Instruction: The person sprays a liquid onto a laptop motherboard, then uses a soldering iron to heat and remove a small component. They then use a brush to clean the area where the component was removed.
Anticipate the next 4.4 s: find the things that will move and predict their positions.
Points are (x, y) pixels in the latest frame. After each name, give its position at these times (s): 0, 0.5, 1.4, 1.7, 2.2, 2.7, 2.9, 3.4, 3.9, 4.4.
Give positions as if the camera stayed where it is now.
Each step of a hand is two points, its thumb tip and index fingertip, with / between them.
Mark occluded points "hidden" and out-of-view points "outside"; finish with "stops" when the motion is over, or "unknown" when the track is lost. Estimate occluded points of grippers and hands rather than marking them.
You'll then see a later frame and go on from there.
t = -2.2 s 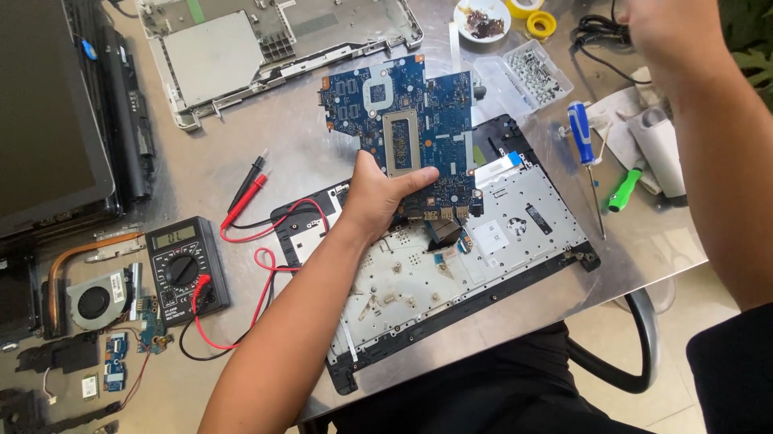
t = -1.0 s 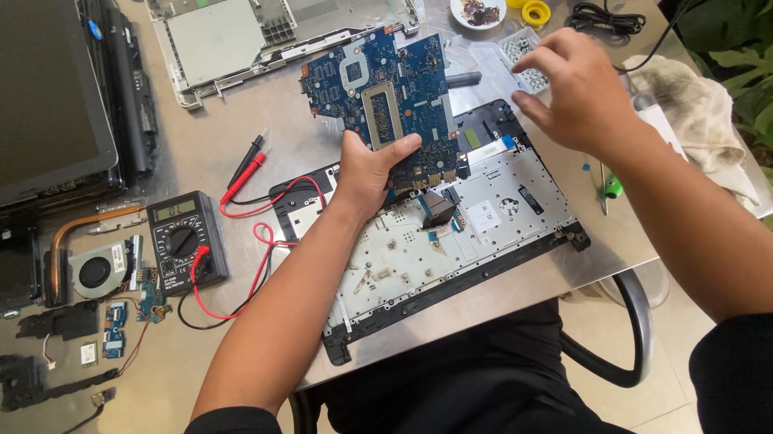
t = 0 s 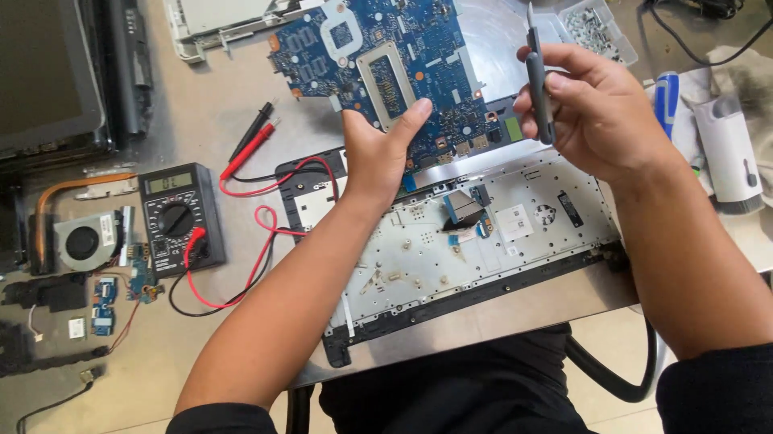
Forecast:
blue laptop motherboard: (389, 80) (398, 78) (424, 96) stops
gray cleaning pen with brush tip: (537, 84) (540, 88) (513, 110) (516, 116) (514, 118) (514, 128) (516, 126) (531, 100) (504, 125) (506, 117)
left hand: (422, 105)/(374, 123) (445, 113)/(383, 117) (434, 128)/(397, 130) (435, 129)/(402, 125) (434, 129)/(406, 120) (436, 128)/(412, 114) (435, 126)/(411, 112) (436, 128)/(407, 123) (437, 127)/(412, 116) (436, 128)/(412, 119)
right hand: (546, 81)/(521, 57) (551, 88)/(532, 60) (512, 120)/(509, 106) (522, 128)/(512, 109) (532, 115)/(513, 109) (541, 124)/(514, 113) (543, 124)/(516, 112) (537, 106)/(528, 92) (504, 137)/(489, 128) (510, 124)/(500, 112)

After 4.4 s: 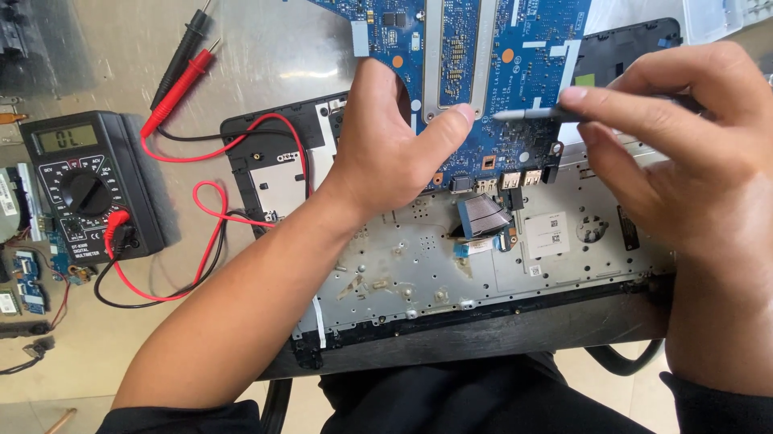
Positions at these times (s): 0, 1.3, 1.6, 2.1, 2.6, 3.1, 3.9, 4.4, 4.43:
gray cleaning pen with brush tip: (586, 111) (602, 124) (607, 114) (676, 57) (680, 47) outside outside outside outside
left hand: (465, 110)/(428, 85) (464, 115)/(420, 98) (459, 112)/(420, 90) (462, 108)/(400, 100) (462, 110)/(407, 96) (459, 108)/(409, 92) (460, 111)/(408, 97) (464, 110)/(402, 103) (465, 110)/(403, 103)
right hand: (587, 112)/(577, 94) (603, 118)/(602, 102) (613, 113)/(607, 92) (723, 70)/(686, 29) (719, 76)/(689, 35) outside outside/(769, 136) outside outside

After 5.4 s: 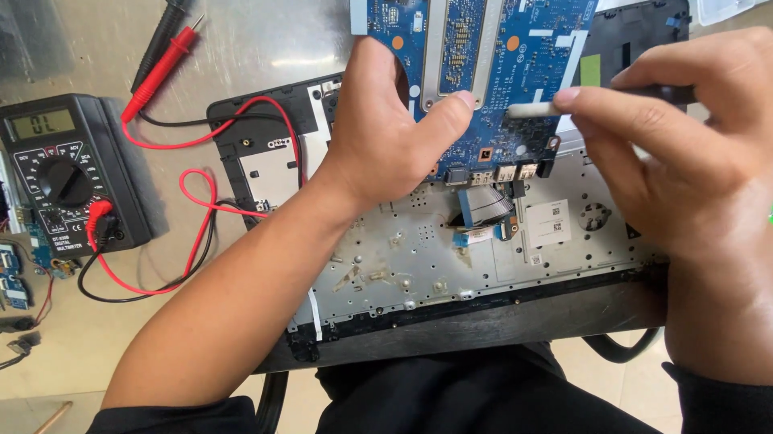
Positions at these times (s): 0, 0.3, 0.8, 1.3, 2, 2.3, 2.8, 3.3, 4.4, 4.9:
blue laptop motherboard: (463, 43) (460, 42) (456, 35) (456, 37) (469, 38) (470, 41) (476, 43) (462, 23) (465, 28) (467, 28)
gray cleaning pen with brush tip: (616, 101) (633, 86) (643, 86) (604, 99) (615, 86) (591, 104) (618, 91) (659, 61) (604, 104) (579, 124)
left hand: (465, 96)/(425, 67) (465, 93)/(422, 65) (463, 89)/(423, 55) (461, 91)/(423, 60) (466, 99)/(423, 73) (469, 100)/(441, 72) (473, 105)/(446, 82) (456, 91)/(406, 78) (459, 92)/(414, 70) (464, 92)/(424, 59)
right hand: (580, 91)/(569, 86) (582, 87)/(576, 83) (587, 89)/(574, 89) (573, 87)/(541, 93) (601, 79)/(548, 98) (569, 93)/(539, 111) (581, 86)/(543, 97) (649, 71)/(645, 42) (595, 93)/(600, 79) (564, 113)/(568, 101)

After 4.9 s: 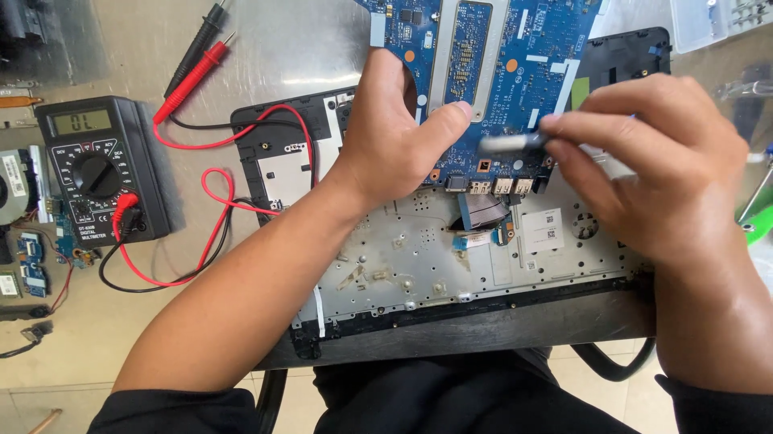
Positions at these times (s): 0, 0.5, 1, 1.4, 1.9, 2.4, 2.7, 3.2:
blue laptop motherboard: (469, 53) (465, 51) (472, 11) (483, 12) (509, 176) (564, 133) (564, 119) (548, 117)
gray cleaning pen with brush tip: (568, 139) (585, 124) (730, 82) outside outside outside outside outside
left hand: (465, 108)/(430, 78) (461, 102)/(417, 85) (462, 100)/(428, 81) (459, 163)/(463, 128) (400, 49)/(531, 38) (357, 36)/(512, 44) (391, 61)/(516, 11) (433, 117)/(496, 36)
right hand: (554, 129)/(558, 118) (578, 117)/(582, 100) (666, 92)/(668, 46) (704, 66)/(706, 10) (725, 88)/(731, 54) outside outside outside

